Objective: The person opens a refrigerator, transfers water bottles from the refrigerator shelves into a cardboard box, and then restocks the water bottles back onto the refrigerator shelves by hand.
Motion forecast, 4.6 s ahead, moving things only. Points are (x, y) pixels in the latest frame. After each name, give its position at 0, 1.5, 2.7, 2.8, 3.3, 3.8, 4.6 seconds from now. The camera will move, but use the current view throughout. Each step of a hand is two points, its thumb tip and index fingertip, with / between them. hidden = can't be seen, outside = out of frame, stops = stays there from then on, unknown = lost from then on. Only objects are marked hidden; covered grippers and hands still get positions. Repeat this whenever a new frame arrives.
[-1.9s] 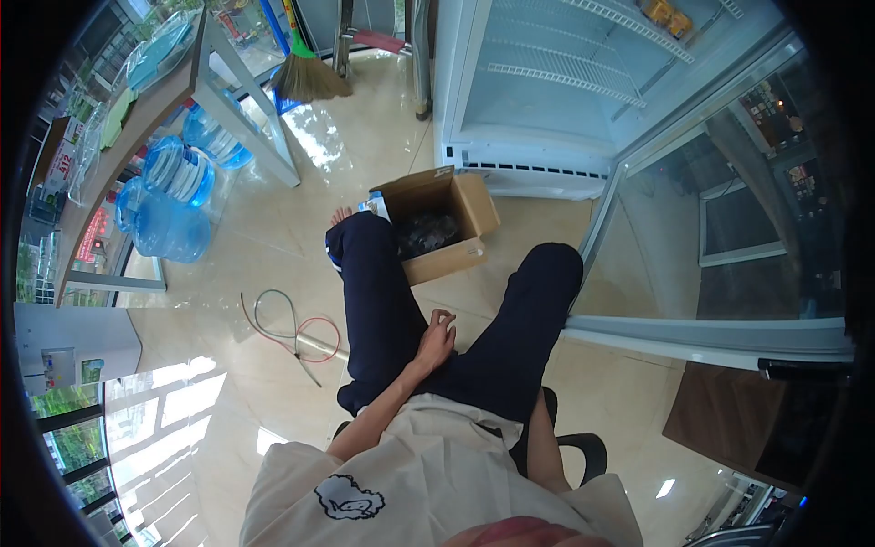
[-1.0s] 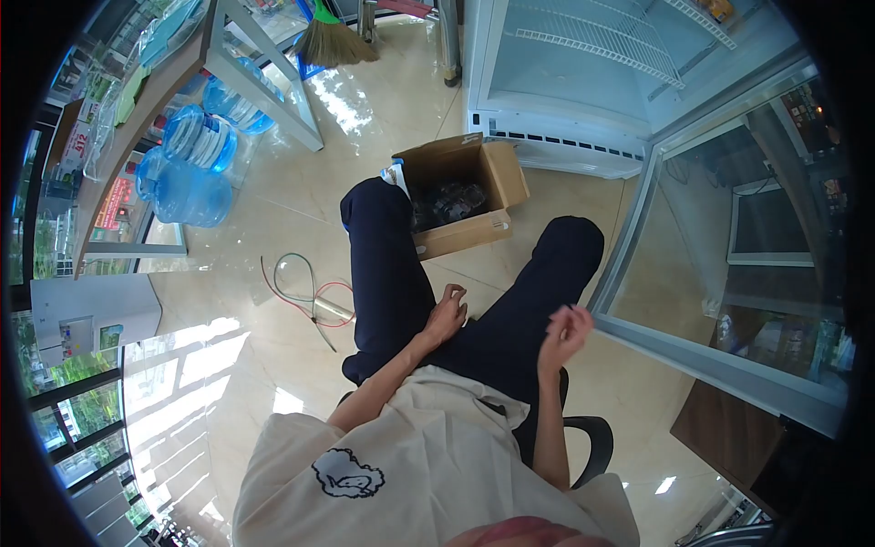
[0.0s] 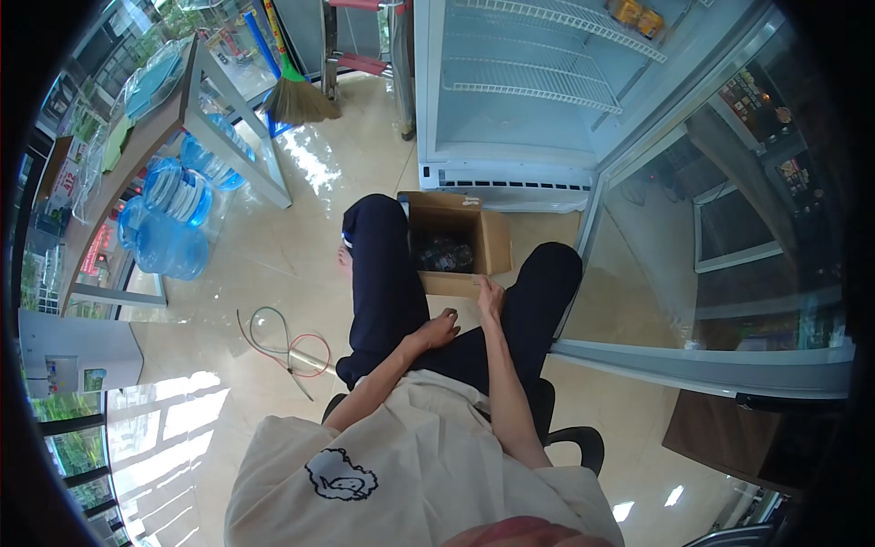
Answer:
open cardboard box: (448, 245) (467, 247) (460, 250) stops
small blue-capped water bottle: hidden hidden hidden hidden hidden (465, 259) (479, 239)
left hand: (458, 328)/(457, 318) (437, 261)/(427, 239) (408, 244)/(411, 242) (369, 234)/(379, 234) (366, 220)/(369, 230) (369, 208)/(372, 221) (377, 212)/(378, 226)
right hand: (483, 274)/(479, 282) (461, 291)/(465, 287) (463, 271)/(467, 268) (463, 277)/(468, 272) (452, 279)/(465, 259) (457, 277)/(456, 260) (469, 245)/(477, 221)

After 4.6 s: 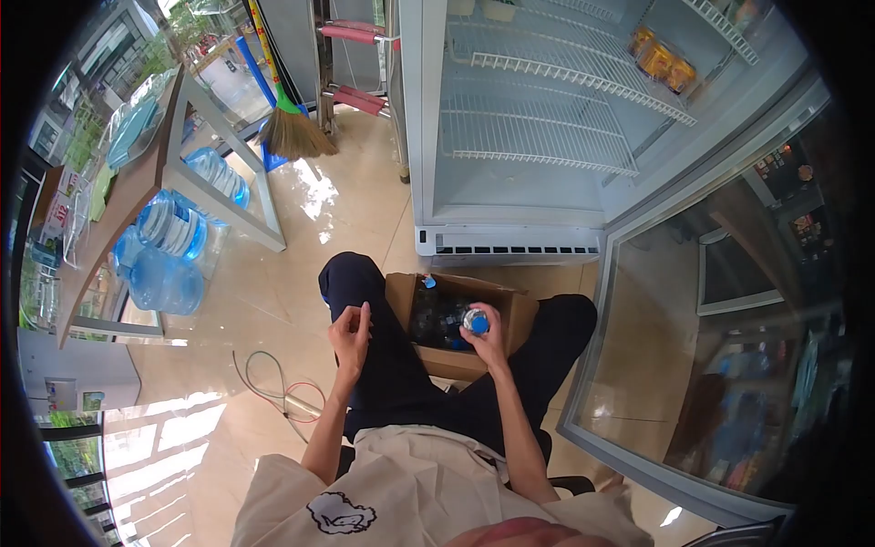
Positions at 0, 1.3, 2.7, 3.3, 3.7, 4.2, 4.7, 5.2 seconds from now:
small blue-capped water bottle: (474, 323) outside hidden hidden hidden hidden outside outside
small blue-capped water bottle: hidden hidden hidden hidden hidden (438, 319) (453, 292) (476, 148)
small blue-capped water bottle: hidden hidden hidden hidden hidden hidden (479, 312) (588, 254)
left hand: (366, 305)/(368, 317) (364, 303)/(363, 317) (428, 340)/(426, 331) (429, 338)/(427, 325) (439, 334)/(435, 326) (447, 317)/(442, 322) (455, 316)/(450, 315) (484, 208)/(476, 175)
right hand: (464, 329)/(473, 305) outside (447, 338)/(447, 311) (455, 332)/(449, 310) (455, 325)/(450, 310) (457, 331)/(453, 308) (464, 321)/(485, 300) (563, 260)/(594, 238)

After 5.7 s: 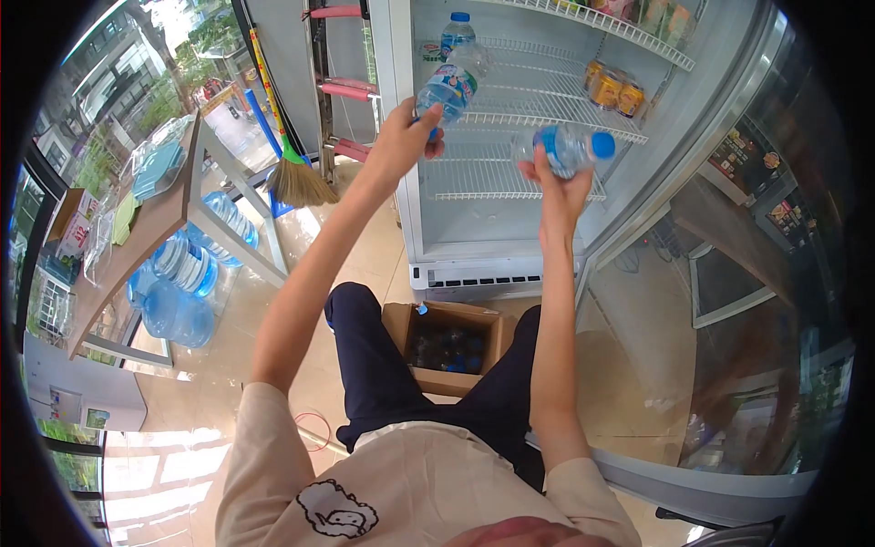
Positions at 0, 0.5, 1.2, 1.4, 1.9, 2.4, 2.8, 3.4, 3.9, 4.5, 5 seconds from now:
small blue-capped water bottle: (450, 88) (463, 67) (456, 45) (453, 49) (446, 61) stops
small blue-capped water bottle: (561, 148) (525, 76) (488, 63) (495, 65) (486, 66) stops
left hand: (443, 106)/(435, 111) (442, 81)/(443, 61) (450, 56)/(451, 30) (455, 53)/(452, 29) (408, 277)/(401, 276) (374, 340)/(380, 348) (430, 364)/(430, 368) (430, 365)/(431, 366) (437, 355)/(428, 362) (431, 342)/(434, 331) (440, 337)/(442, 332)
right hand: (538, 147)/(562, 136) (501, 80)/(523, 69) (474, 75)/(497, 63) (478, 85)/(494, 69) (523, 198)/(540, 190) (448, 360)/(452, 346) (443, 366)/(448, 352) (442, 376)/(457, 351) (440, 372)/(449, 355) (439, 365)/(450, 350) (450, 352)/(455, 342)

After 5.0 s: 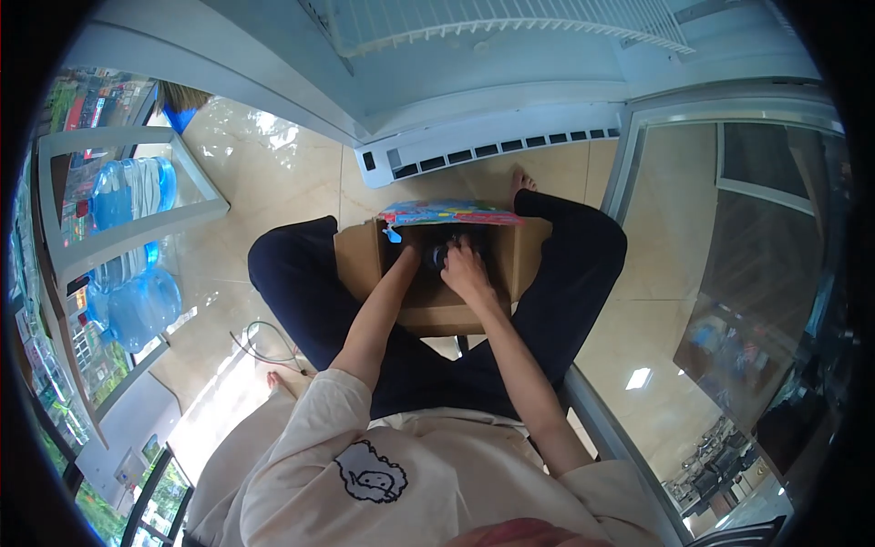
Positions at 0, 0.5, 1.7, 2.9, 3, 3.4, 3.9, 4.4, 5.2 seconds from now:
small blue-capped water bottle: hidden (412, 245) outside hidden hidden hidden hidden hidden hidden
small blue-capped water bottle: (442, 256) (455, 286) outside hidden hidden hidden hidden hidden outside
left hand: (427, 220)/(428, 210) (418, 258)/(418, 252) outside (435, 223)/(431, 210) (427, 273)/(420, 263) (431, 274)/(426, 253) (459, 231)/(457, 214) (452, 227)/(453, 214) (429, 285)/(409, 275)
right hand: (448, 263)/(451, 244) (474, 279)/(480, 262) outside (508, 118)/(541, 113) (474, 231)/(490, 222) (455, 268)/(468, 241) (462, 249)/(476, 228) (462, 246)/(466, 234) (519, 276)/(528, 269)

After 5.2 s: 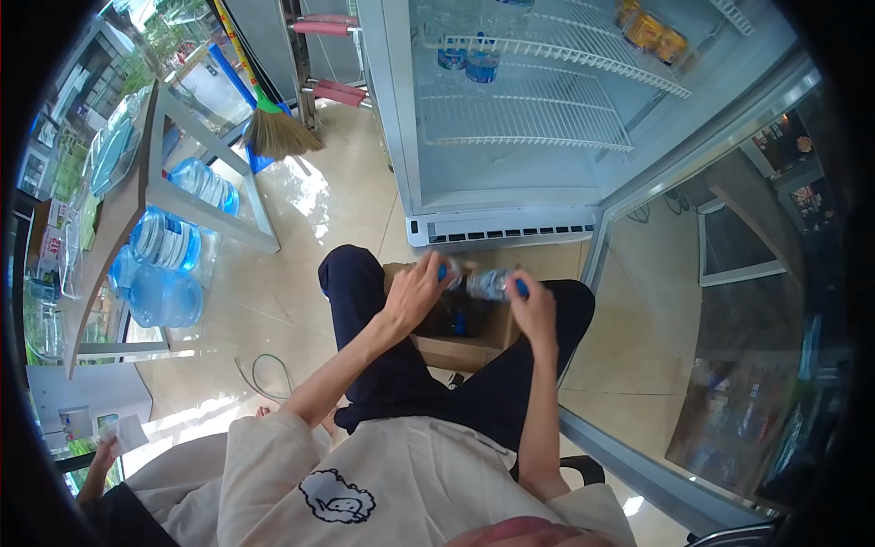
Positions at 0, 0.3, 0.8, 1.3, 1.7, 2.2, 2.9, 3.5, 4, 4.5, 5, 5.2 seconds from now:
small blue-capped water bottle: (450, 273) (469, 138) (433, 84) (447, 86) stops
small blue-capped water bottle: (492, 284) (539, 143) (480, 84) stops
small blue-capped water bottle: hidden hidden hidden hidden hidden hidden (446, 296) (520, 208) (529, 82) (524, 77) hidden hidden
small blue-capped water bottle: hidden hidden hidden hidden hidden hidden (476, 303) (564, 186) (556, 97) (547, 91) hidden hidden
left hand: (452, 273)/(441, 264) (479, 143)/(467, 131) (452, 79)/(454, 58) (464, 236)/(462, 214) (444, 338)/(439, 317) (462, 320)/(464, 314) (451, 312)/(449, 307) (490, 205)/(489, 192) (521, 93)/(526, 83) (520, 82)/(524, 65) (488, 237)/(487, 225) (444, 315)/(444, 307)
right hand: (508, 279)/(514, 280) (557, 148)/(559, 154) (483, 68)/(496, 65) (507, 176)/(523, 167) (454, 320)/(474, 301) (468, 302)/(477, 297) (471, 314)/(475, 306) (593, 200)/(595, 189) (571, 90)/(572, 80) (558, 77)/(567, 67) (494, 271)/(497, 264) (455, 325)/(457, 312)

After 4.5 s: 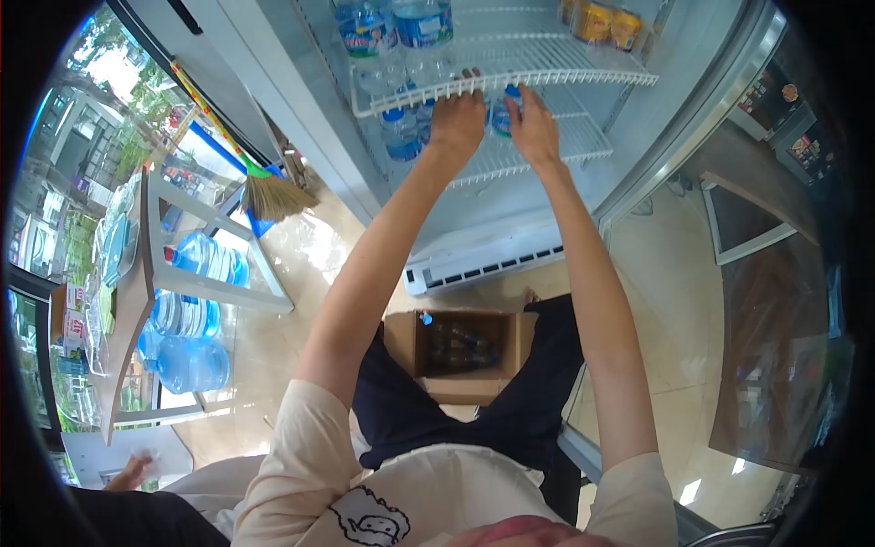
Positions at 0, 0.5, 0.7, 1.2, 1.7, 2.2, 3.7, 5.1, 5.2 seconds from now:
small blue-capped water bottle: (506, 116) hidden hidden hidden hidden hidden (488, 126) stops
small blue-capped water bottle: hidden hidden hidden hidden hidden hidden (553, 259) (449, 6) (449, 6)
small blue-capped water bottle: hidden hidden hidden hidden hidden hidden (444, 362) (535, 206) (567, 148)
left hand: (473, 117)/(474, 97) (469, 285)/(465, 275) (452, 357)/(450, 349) (458, 360)/(463, 346) (450, 371)/(448, 356) (454, 367)/(449, 351) (448, 390)/(448, 376) (512, 270)/(473, 216) (493, 279)/(453, 233)
right hand: (510, 102)/(517, 87) (488, 311)/(489, 304) (466, 363)/(466, 350) (473, 359)/(482, 339) (473, 357)/(483, 347) (463, 382)/(475, 375) (603, 249)/(608, 268) (509, 218)/(536, 177) (530, 151)/(561, 121)

